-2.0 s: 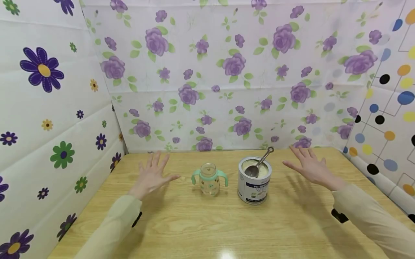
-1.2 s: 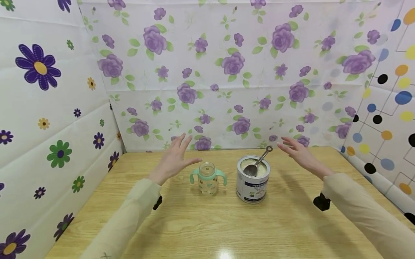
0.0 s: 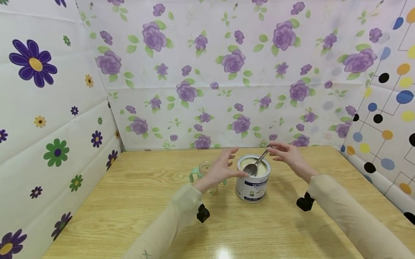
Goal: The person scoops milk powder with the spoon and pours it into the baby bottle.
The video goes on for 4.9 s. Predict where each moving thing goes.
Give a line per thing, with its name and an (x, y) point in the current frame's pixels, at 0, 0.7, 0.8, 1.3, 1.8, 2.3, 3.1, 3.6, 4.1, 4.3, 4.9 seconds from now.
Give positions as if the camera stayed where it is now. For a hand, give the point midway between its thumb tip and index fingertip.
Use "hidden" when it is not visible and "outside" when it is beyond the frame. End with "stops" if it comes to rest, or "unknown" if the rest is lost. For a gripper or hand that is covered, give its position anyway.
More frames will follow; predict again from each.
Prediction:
metal spoon: (257, 163) (258, 162) (258, 162) (258, 160) (259, 155) (259, 150) (253, 157) (253, 162) (255, 162) (255, 162) (258, 155)
left hand: (237, 160) (244, 164) stops
right hand: (269, 148) (267, 148) (267, 147) (265, 146) (265, 141) (262, 139) (254, 147) (253, 150) (258, 150) (261, 150) (265, 142)

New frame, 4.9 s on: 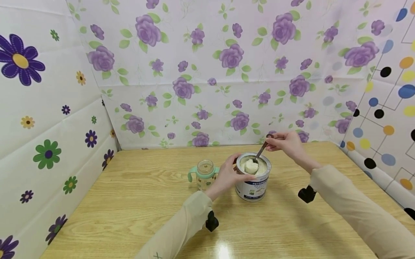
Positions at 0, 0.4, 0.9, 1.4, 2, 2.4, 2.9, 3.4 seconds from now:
metal spoon: (258, 155) (258, 153) (259, 153) (260, 153) (261, 151) (261, 148) (254, 144) (240, 142)
left hand: (243, 164) (243, 164) (243, 164) (244, 164) (239, 157) (226, 151) (208, 150) (201, 156)
right hand: (264, 140) (264, 138) (265, 136) (266, 136) (268, 134) (271, 132) (266, 128) (251, 127)

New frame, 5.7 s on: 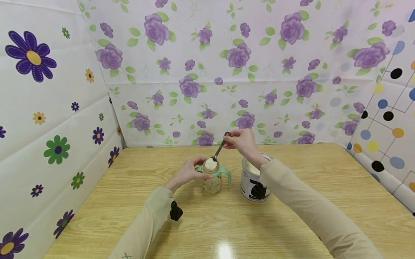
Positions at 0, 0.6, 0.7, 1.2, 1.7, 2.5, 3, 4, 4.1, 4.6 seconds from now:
metal spoon: (217, 153) (216, 157) (216, 158) (217, 159) (219, 159) (219, 160) (217, 157) (220, 151) (221, 150) (224, 146)

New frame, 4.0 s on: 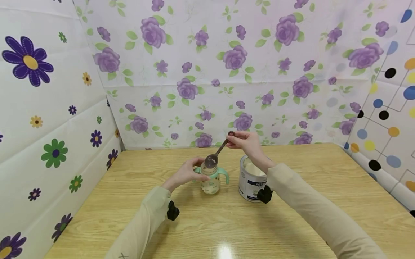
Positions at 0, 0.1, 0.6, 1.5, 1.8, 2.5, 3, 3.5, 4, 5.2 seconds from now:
metal spoon: (218, 153) (219, 152) (222, 147) (249, 139) (258, 139) (264, 148) (261, 151) (258, 154) (253, 157) (252, 165)
left hand: (206, 169) (206, 169) (206, 168) (214, 157) (223, 158) (240, 161) (243, 163) (247, 165) stops
right hand: (228, 137) (229, 137) (235, 133) (261, 126) (271, 126) (274, 133) (268, 136) (265, 140) (262, 145) (254, 151)

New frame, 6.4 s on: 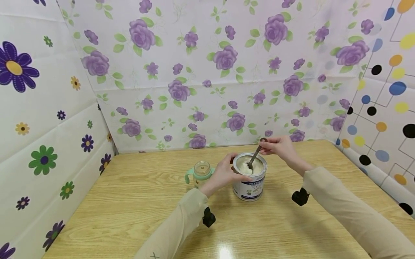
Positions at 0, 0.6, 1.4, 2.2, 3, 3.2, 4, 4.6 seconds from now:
metal spoon: (253, 158) (254, 155) (256, 152) (257, 150) (248, 144) (244, 145) (227, 144) (218, 147)
left hand: (241, 165) (241, 165) (240, 164) (229, 154) (212, 151) (208, 152) (197, 159) (198, 167)
right hand: (260, 143) (261, 139) (265, 137) (267, 133) (258, 129) (254, 129) (238, 129) (228, 132)

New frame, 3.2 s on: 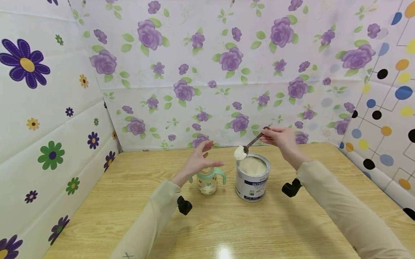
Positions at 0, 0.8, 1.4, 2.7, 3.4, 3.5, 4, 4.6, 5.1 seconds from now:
metal spoon: (248, 145) (231, 144) (222, 148) (212, 155) (212, 161) stops
left hand: (212, 152) (201, 158) (202, 166) stops
right hand: (259, 130) (242, 130) (232, 133) (220, 139) (216, 145) stops

